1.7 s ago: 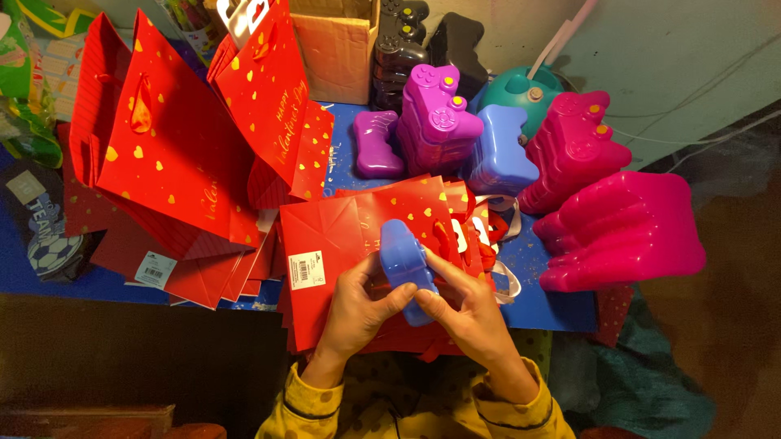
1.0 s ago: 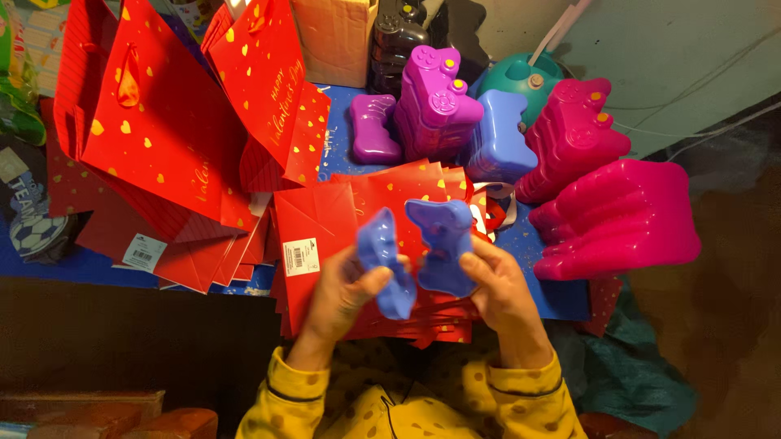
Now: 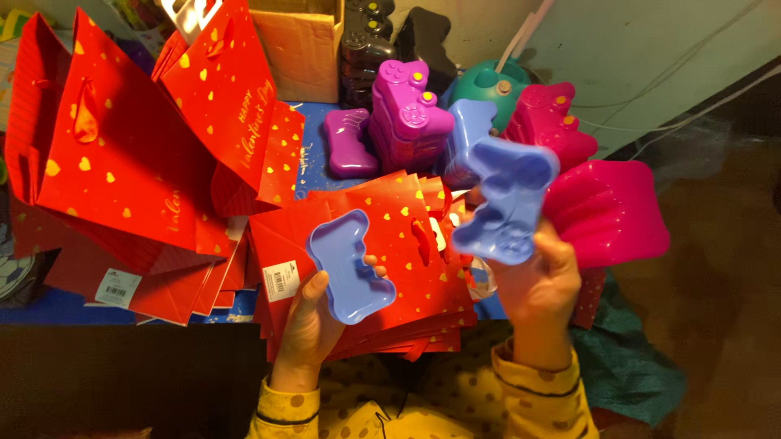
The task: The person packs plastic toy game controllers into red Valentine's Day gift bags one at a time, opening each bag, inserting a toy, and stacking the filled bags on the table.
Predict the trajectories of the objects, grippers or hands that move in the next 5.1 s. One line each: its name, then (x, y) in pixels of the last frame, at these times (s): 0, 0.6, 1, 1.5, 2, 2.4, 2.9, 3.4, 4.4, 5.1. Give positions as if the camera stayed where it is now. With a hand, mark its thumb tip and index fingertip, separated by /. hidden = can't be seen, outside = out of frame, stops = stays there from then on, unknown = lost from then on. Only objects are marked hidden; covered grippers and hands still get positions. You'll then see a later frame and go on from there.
blue controller top shell with buttons: (508, 201) (484, 119) (482, 122) (482, 122) (481, 129) stops
plain blue controller bottom shell: (349, 267) (350, 270) (350, 268) (350, 268) (350, 270) (350, 269) (347, 282) (343, 282) (347, 285) (357, 290)
left hand: (321, 272)/(357, 248) (320, 276)/(359, 251) (322, 275)/(358, 249) (322, 274)/(358, 248) (322, 277)/(358, 250) (321, 277)/(358, 249) (312, 286)/(360, 264) (311, 278)/(355, 268) (320, 282)/(364, 269) (328, 296)/(373, 281)
right hand: (538, 227)/(503, 184) (463, 157)/(493, 115) (460, 155)/(486, 119) (460, 164)/(494, 125) (471, 172)/(497, 129) (470, 176)/(501, 132) (400, 236)/(396, 203) (390, 243)/(380, 218) (387, 254)/(370, 234) (389, 273)/(371, 243)

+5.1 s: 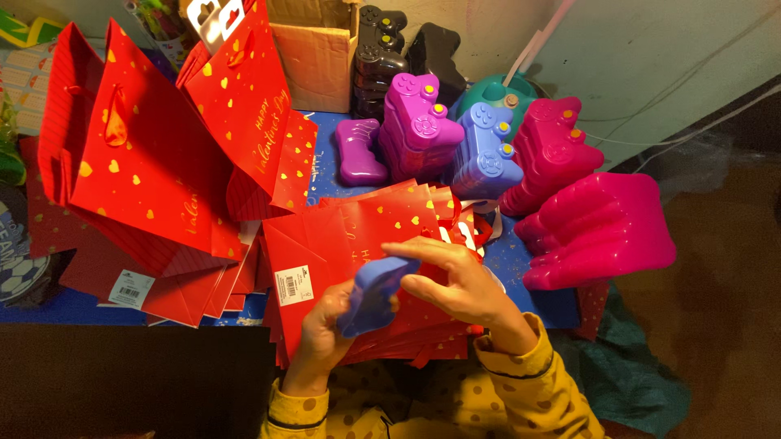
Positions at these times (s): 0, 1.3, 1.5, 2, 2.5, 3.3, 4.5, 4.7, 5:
plain blue controller bottom shell: (372, 294) (457, 206) (524, 142) (507, 126) (503, 140) stops
left hand: (344, 299)/(387, 286) (370, 288)/(353, 237) (440, 307)/(404, 245) (464, 318)/(432, 252) (460, 317)/(428, 251) (418, 367)/(413, 313) (230, 171)/(101, 166) (261, 165)/(180, 139) (241, 149)/(239, 163)
right hand: (404, 277)/(388, 247) (471, 261)/(490, 202) (508, 189)/(556, 142) (488, 161)/(537, 126) (467, 190)/(513, 146) (373, 296)/(378, 262) (380, 278)/(383, 239) stops

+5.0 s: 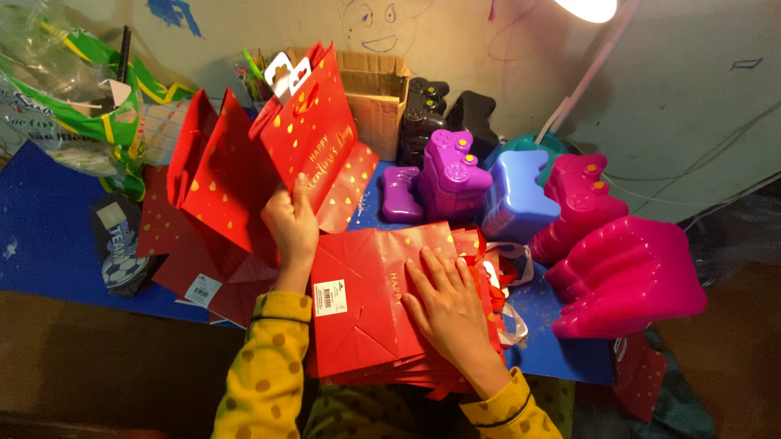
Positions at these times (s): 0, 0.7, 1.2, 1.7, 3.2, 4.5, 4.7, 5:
red Valentine's gift bag with white hang tabs: (314, 146) (360, 242) (348, 238) (367, 245) (346, 269) (360, 244) (370, 240) (386, 270)
pink controller top shell with buttons: hidden hidden hidden hidden (390, 265) (429, 354) (516, 309) (514, 259)
plain pink controller bottom shell: hidden hidden hidden hidden (382, 280) (428, 334) (522, 295) (531, 262)
left hand: (305, 178)/(302, 189) (359, 305)/(362, 275) (377, 297)/(370, 284) (331, 245)/(331, 233) (325, 288)/(314, 263) (293, 232)/(213, 177) (268, 252)/(178, 205) (302, 258)/(242, 208)
right hand: (405, 295)/(410, 259) (426, 306)/(427, 283) (412, 314)/(405, 298) (375, 284)/(380, 278) (411, 267)/(415, 266) (466, 364)/(459, 319) (570, 296)/(534, 259) (565, 265)/(522, 241)

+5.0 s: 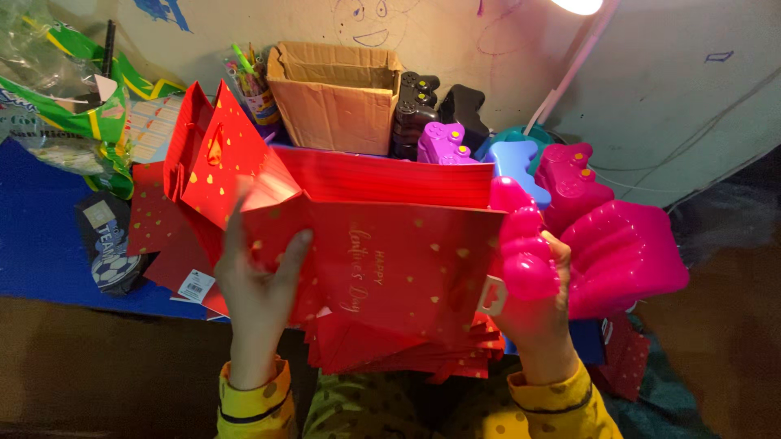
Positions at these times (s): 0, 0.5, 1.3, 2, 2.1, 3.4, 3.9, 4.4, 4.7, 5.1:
red Valentine's gift bag with white hang tabs: (390, 256) (378, 277) (395, 292) stops
pink controller top shell with buttons: (514, 241) (507, 275) (429, 246) (417, 250) (417, 250) (390, 248) (392, 250) (395, 246) (400, 250) (401, 255)
plain pink controller bottom shell: (530, 244) (517, 273) (440, 246) (429, 254) (429, 254) (445, 252) (446, 252) (415, 268) (475, 254) (539, 267)
left hand: (311, 244)/(251, 196) (320, 226)/(310, 190) (419, 259)/(411, 230) (443, 289)/(418, 238) (440, 287)/(417, 239) (367, 251)/(396, 248) (368, 253)/(396, 247) (372, 257)/(405, 247) stops
right hand: (562, 245)/(520, 225) (557, 261)/(521, 222) (444, 255)/(449, 233) (415, 274)/(419, 244) (416, 273)/(419, 243) (467, 245)/(437, 242) (467, 248)/(440, 242) (421, 295)/(431, 236) (464, 283)/(499, 227) (577, 273)/(536, 246)

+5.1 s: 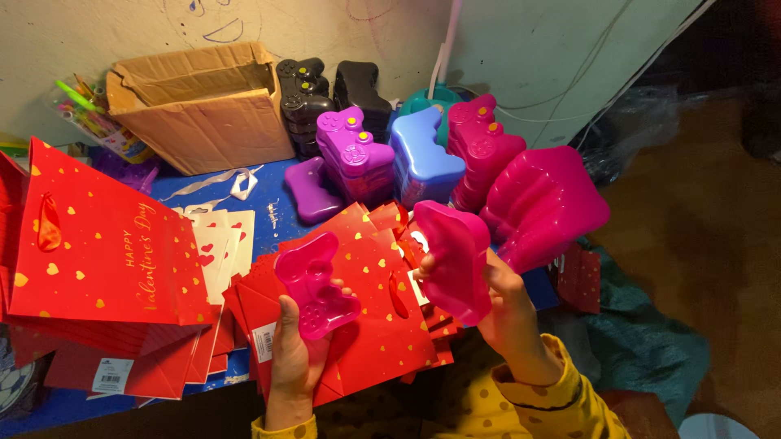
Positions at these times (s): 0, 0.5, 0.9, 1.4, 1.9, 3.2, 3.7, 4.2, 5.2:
pink controller top shell with buttons: (314, 285) (314, 288) (413, 297) (459, 330) (487, 344) (456, 382) (493, 90) (482, 118) (475, 128)
plain pink controller bottom shell: (454, 261) (594, 158) (593, 164) (596, 186) (578, 189) stops
left hand: (281, 297)/(321, 276) (281, 301)/(320, 282) (419, 329)/(417, 284) (478, 358)/(462, 306) (495, 361)/(485, 322) outside/(422, 321) (431, 352)/(373, 277) (440, 337)/(429, 301) outside
right hand: (487, 265)/(446, 239) (558, 211)/(589, 131) (619, 195)/(589, 157) (676, 199)/(601, 180) (666, 199)/(591, 184) (542, 397)/(455, 351) (526, 123)/(517, 81) (510, 141)/(499, 96) (418, 411)/(351, 384)

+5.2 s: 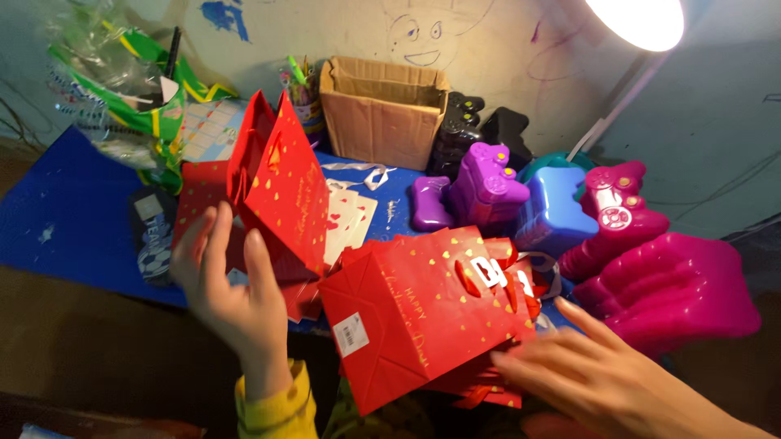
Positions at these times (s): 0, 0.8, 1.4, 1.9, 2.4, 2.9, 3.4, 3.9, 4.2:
red Valentine's gift bag with gold hearts: (281, 189) (305, 188) (417, 224) (457, 291) (403, 251) (398, 202) (402, 189) stops
black toy game controller: hidden (301, 200) hidden hidden (492, 368) (495, 268) (471, 277) (461, 273) (470, 272)
left hand: (259, 233)/(230, 210) (271, 168)/(267, 165) (435, 284)/(459, 240) (569, 388)/(578, 348) (419, 250)/(447, 215) (476, 268)/(473, 229) (450, 278)/(478, 287) (469, 299)/(465, 267) (477, 301)/(471, 261)
right hand: (543, 410)/(501, 357) (437, 402)/(420, 333) (469, 346)/(452, 311) (539, 364)/(541, 348) (501, 335)/(521, 301) (517, 299)/(493, 286) (487, 297)/(488, 280) (460, 317)/(474, 271) (470, 320)/(469, 278)

